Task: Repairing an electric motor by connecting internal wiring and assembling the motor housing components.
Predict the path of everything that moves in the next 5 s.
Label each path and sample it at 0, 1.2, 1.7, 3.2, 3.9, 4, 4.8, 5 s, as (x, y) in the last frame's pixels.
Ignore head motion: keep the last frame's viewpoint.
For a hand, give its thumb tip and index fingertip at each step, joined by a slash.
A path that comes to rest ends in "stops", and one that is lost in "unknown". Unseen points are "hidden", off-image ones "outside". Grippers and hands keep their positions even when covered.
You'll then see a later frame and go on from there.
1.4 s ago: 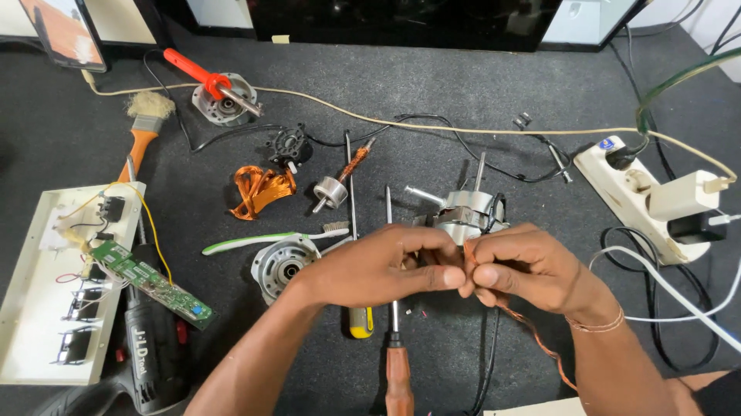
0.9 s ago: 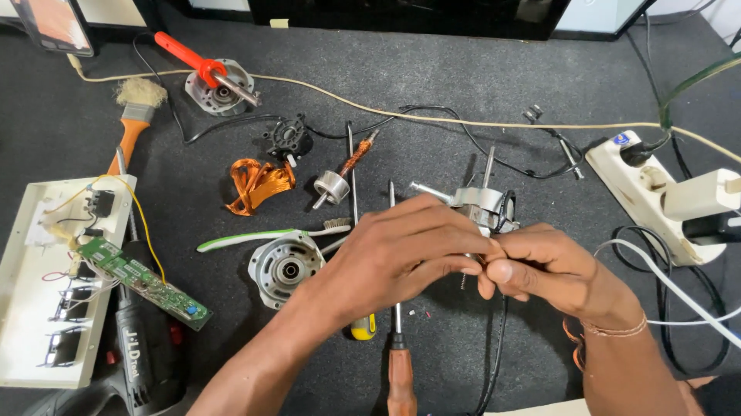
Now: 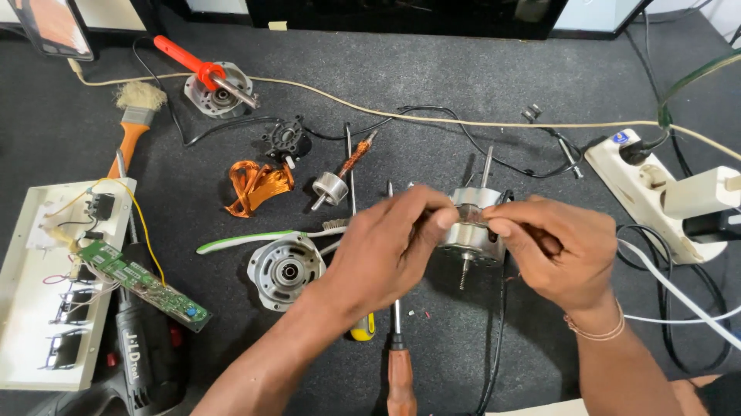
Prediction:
twisted copper wire: (478, 214) (474, 220) (471, 229) (474, 236) (476, 233) (480, 231) (473, 241) (484, 234)
left hand: (449, 225)/(448, 219) (449, 221)/(465, 206) (462, 225)/(459, 245) (468, 234)/(438, 272) (461, 236)/(458, 238) (474, 244)/(468, 254) (472, 263)/(466, 261) (467, 238)/(466, 241)
right hand: (493, 223)/(490, 215) (482, 215)/(474, 218) (481, 219)/(469, 221) (483, 245)/(482, 236) (491, 223)/(488, 224) (494, 228)/(494, 219) (481, 247)/(476, 248) (495, 239)/(490, 244)

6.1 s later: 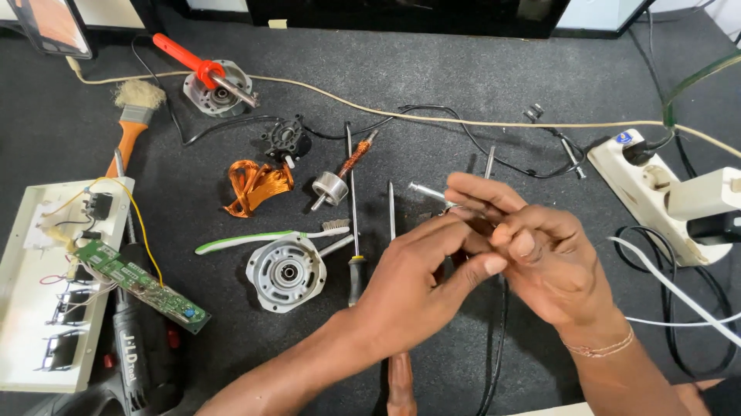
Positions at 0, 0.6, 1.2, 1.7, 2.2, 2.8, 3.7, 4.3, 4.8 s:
twisted copper wire: (492, 243) (423, 305) (444, 262) (445, 262) (453, 261) (450, 258) (445, 239) (440, 294) (465, 255)
left hand: (501, 262)/(493, 259) (454, 258)/(450, 293) (438, 268)/(421, 309) (439, 269)/(414, 308) (450, 275)/(432, 310) (452, 266)/(441, 300) (445, 239)/(428, 267) (463, 266)/(445, 298) (476, 273)/(453, 301)
right hand: (518, 246)/(498, 245) (540, 189)/(530, 179) (486, 196)/(475, 196) (485, 196)/(473, 194) (487, 198)/(473, 196) (481, 216)/(464, 202) (466, 222)/(459, 217) (479, 213)/(463, 210) (495, 203)/(471, 207)

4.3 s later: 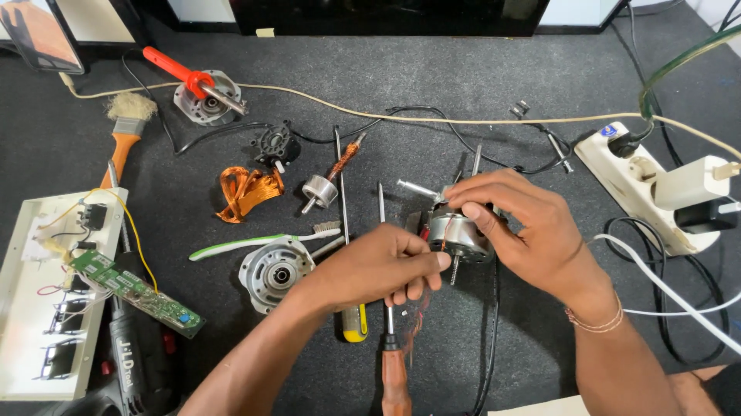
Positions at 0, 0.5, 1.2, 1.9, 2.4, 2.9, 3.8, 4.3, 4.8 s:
silver electric motor: (461, 224) (460, 226) (462, 227) (467, 229) (467, 231) (465, 235) (465, 240) (475, 249) (469, 235)
twisted copper wire: (430, 289) (453, 249) (429, 310) (440, 310) (457, 308) (452, 244) (406, 321) (463, 248) (494, 293)
left hand: (452, 261)/(436, 293) (465, 266)/(443, 295) (454, 255)/(441, 276) (442, 245)/(439, 258) (447, 246)/(436, 263) (454, 255)/(444, 276) (439, 247)/(433, 253) (456, 261)/(444, 259) (457, 239)/(436, 247)
right hand: (465, 207)/(449, 205) (479, 197)/(457, 201) (475, 198)/(458, 197) (474, 201)/(459, 201) (473, 203)/(460, 203) (475, 212)/(457, 210) (468, 223)/(449, 209) (477, 228)/(472, 234) (491, 195)/(487, 202)

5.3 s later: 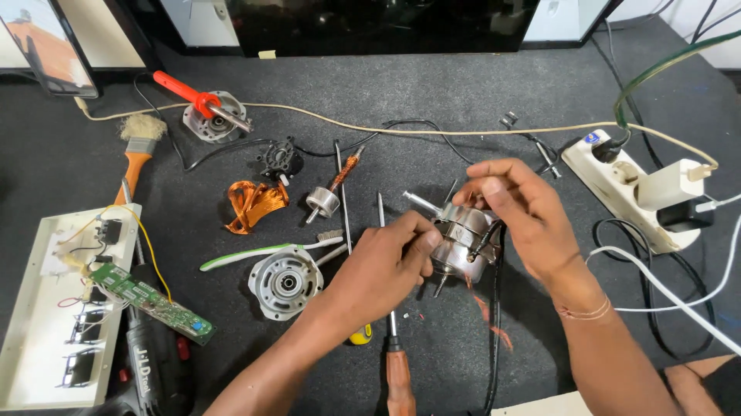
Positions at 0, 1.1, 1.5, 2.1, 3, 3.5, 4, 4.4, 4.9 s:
twisted copper wire: (472, 289) (451, 264) (455, 228) (444, 249) (437, 280) (445, 252) (452, 237) (452, 254) (451, 233)
left hand: (432, 236)/(437, 245) (448, 242)/(443, 266) (459, 248)/(436, 251) (434, 281)/(435, 287) (435, 250)/(432, 271) (439, 268)/(434, 267) (437, 264)/(433, 270) (436, 290)/(439, 302) (452, 265)/(433, 263)
right hand: (485, 180)/(469, 171) (487, 179)/(479, 188) (493, 164)/(487, 174) (461, 202)/(462, 204) (464, 196)/(465, 202) (458, 198)/(465, 201) (505, 166)/(501, 167) (489, 167)/(486, 169) (476, 196)/(468, 192)

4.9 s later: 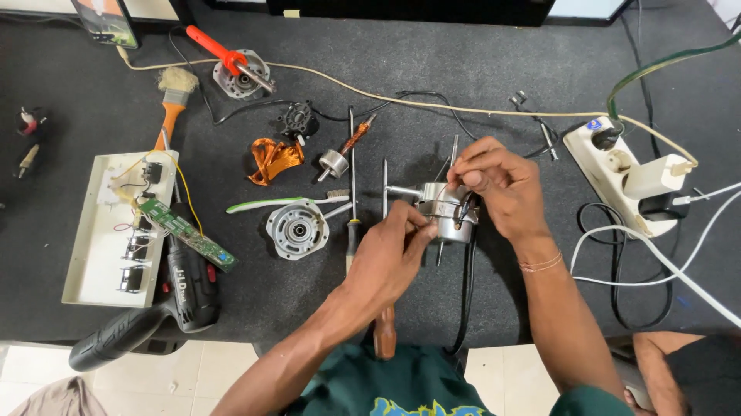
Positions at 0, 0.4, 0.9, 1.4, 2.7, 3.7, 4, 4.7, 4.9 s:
silver electric motor: (447, 211) (445, 218) (443, 222) (442, 218) (439, 217) (432, 213) stops
twisted copper wire: (438, 202) (425, 212) (409, 233) (419, 212) (418, 222) (398, 206) (405, 208) (421, 211) (423, 214)
left hand: (434, 229)/(420, 226) (420, 235)/(423, 248) (415, 213)/(423, 227) (416, 221)/(421, 234) (412, 216)/(414, 229) (367, 217)/(368, 212) (415, 203)/(429, 179) (413, 212)/(414, 214) (414, 210)/(417, 212)
right hand: (462, 172)/(457, 168) (433, 198)/(434, 190) (426, 212)/(428, 208) (428, 211)/(425, 209) (414, 228)/(422, 211) (425, 209)/(426, 209) (432, 211)/(432, 204) (431, 216)/(435, 215) (431, 215)/(435, 210)

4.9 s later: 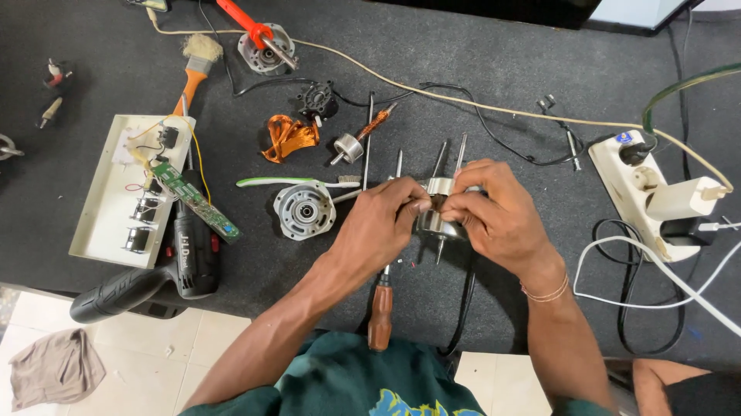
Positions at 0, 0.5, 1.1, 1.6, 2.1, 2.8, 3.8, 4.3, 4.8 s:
twisted copper wire: (433, 208) (434, 213) (440, 207) (432, 203) (425, 199) (417, 162) (399, 188) (393, 190) (394, 191)
small red-handled screwdriver: (439, 163) (439, 163) (439, 163) (439, 163) (439, 163) (439, 163) (407, 218) (404, 215) (414, 221)
left hand: (424, 203)/(427, 206) (434, 229)/(425, 227) (410, 217)/(427, 214) (420, 195)/(418, 206) (393, 207)/(395, 216) (436, 177)/(415, 175) (385, 230)/(390, 224) (388, 229)/(393, 224) (410, 238)/(408, 226)
right hand: (441, 210)/(445, 206) (429, 203)/(432, 197) (447, 198)/(434, 177) (446, 188)/(434, 174) (451, 203)/(446, 184) (467, 200)/(456, 182) (457, 200)/(443, 182) (457, 198)/(436, 186) (456, 199)/(436, 186)

